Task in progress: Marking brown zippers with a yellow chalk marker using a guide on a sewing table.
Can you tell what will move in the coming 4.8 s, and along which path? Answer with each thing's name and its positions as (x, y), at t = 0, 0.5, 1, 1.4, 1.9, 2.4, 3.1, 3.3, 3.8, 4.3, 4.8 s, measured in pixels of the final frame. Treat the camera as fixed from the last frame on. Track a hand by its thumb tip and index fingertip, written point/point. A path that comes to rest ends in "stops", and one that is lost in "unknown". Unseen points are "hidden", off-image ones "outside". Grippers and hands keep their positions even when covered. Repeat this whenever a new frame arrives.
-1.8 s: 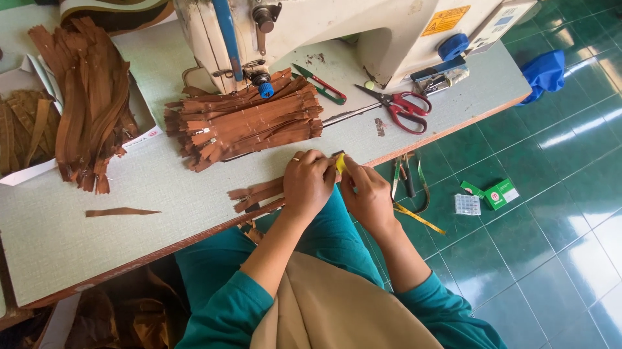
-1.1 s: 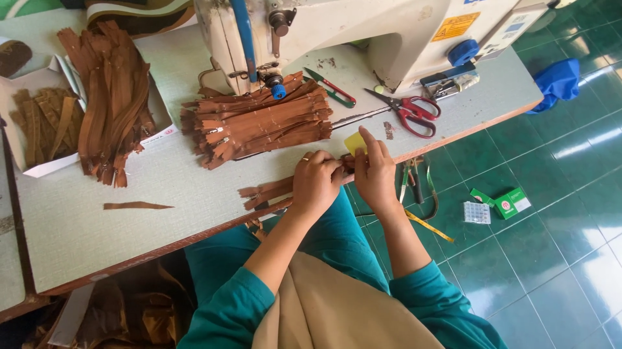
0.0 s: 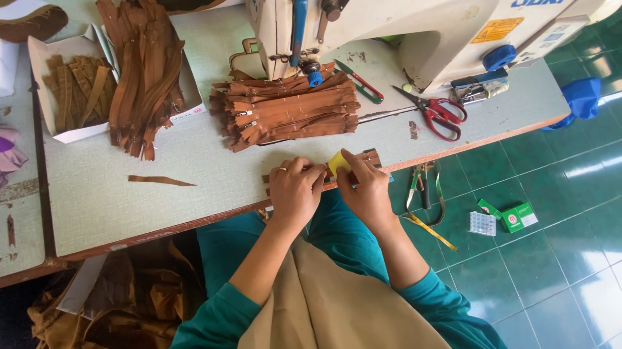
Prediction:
yellow tailor's chalk: (338, 163) (331, 159) (333, 171) (332, 171) (345, 146) (335, 157) (316, 163) (323, 175) (317, 176) (308, 174) (299, 171)
brown zipper: (323, 173) (322, 171) (322, 171) (322, 171) (322, 172) (319, 172) (316, 173) (315, 173) (316, 172) (316, 174) (302, 178)
left hand: (324, 173)/(323, 168) (323, 175)/(324, 170) (323, 174)/(324, 169) (323, 173)/(324, 169) (320, 173)/(323, 169) (310, 178)/(311, 174) (307, 177)/(312, 174) (307, 176)/(311, 175) (311, 176)/(310, 174) (308, 177)/(310, 175) (277, 185)/(280, 184)
right hand: (343, 169)/(342, 151) (337, 167)/(336, 151) (340, 180)/(339, 164) (340, 179)/(338, 164) (350, 152)/(352, 131) (339, 163)/(339, 144) (321, 169)/(320, 153) (329, 181)/(328, 165) (322, 183)/(320, 169) (332, 188)/(322, 173) (334, 181)/(322, 173)

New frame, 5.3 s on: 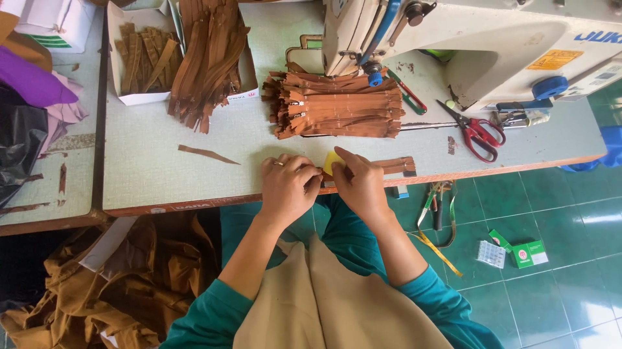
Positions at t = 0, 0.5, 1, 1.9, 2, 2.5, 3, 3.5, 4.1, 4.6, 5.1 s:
yellow tailor's chalk: (332, 161) (328, 158) (331, 172) (414, 156) (413, 159) (424, 148) (448, 149) (442, 147) (430, 158) (411, 160) (419, 169)
brown zipper: (339, 172) (339, 171) (340, 171) (343, 175) (345, 182) (350, 173) (360, 174) (356, 174) (360, 175) (353, 177) (354, 176)
left hand: (317, 173)/(319, 175) (319, 172)/(318, 175) (320, 174)/(319, 175) (321, 192)/(321, 176) (320, 191)/(321, 180) (325, 174)/(320, 171) (343, 161)/(339, 144) (400, 171)/(399, 169) stops
right hand: (340, 165)/(336, 150) (334, 162)/(334, 148) (338, 176)/(337, 163) (403, 184)/(405, 159) (402, 182)/(404, 163) (415, 162)/(416, 155) (427, 165)/(442, 151) (418, 165)/(434, 150) (430, 169)/(446, 144) (414, 169)/(417, 154) (421, 181)/(425, 166)

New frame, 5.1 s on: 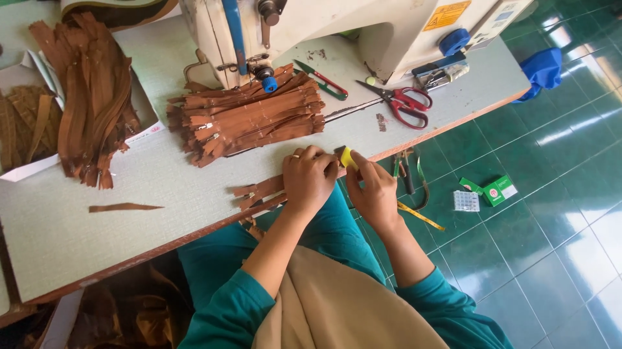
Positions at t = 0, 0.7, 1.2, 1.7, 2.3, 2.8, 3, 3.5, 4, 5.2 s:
yellow tailor's chalk: (347, 158) (350, 135) (346, 136) (334, 143) (300, 167) (307, 176) (304, 176) (309, 157) (306, 154) (290, 171)
left hand: (334, 160)/(334, 159) (332, 161)/(334, 159) (286, 180)/(291, 176) (288, 186)/(296, 177) (290, 190)/(298, 177) (291, 189)/(298, 175) (291, 189)/(298, 175) (290, 190)/(296, 178) (281, 185)/(285, 182) (283, 182)/(284, 182)
right hand: (352, 168)/(351, 153) (358, 143)/(351, 129) (349, 146)/(344, 132) (341, 150)/(333, 140) (306, 173)/(300, 160) (314, 184)/(310, 170) (311, 184)/(306, 171) (319, 162)/(313, 146) (315, 159)/(312, 143) (297, 176)/(294, 162)

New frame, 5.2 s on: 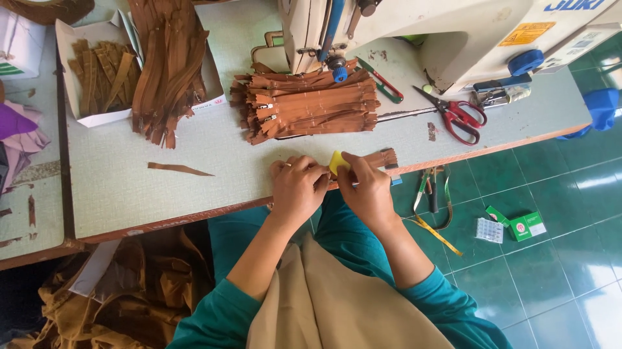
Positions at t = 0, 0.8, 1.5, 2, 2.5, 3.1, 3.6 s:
yellow tailor's chalk: (338, 163) (339, 172) (338, 170) (352, 143) (343, 151) (310, 171) (306, 165)
brown zipper: (334, 171) (334, 171) (334, 170) (333, 171) (319, 175) stops
left hand: (327, 173)/(328, 173) (331, 172)/(327, 173) (331, 171)/(326, 172) (325, 173)/(327, 172) (294, 178)/(295, 171) (296, 177)/(300, 177) (298, 176)/(298, 180)
right hand: (343, 168)/(344, 155) (344, 180)/(347, 168) (343, 177)/(344, 167) (355, 150)/(360, 131) (347, 159)/(352, 142) (316, 178)/(315, 160) (310, 172)/(310, 157)

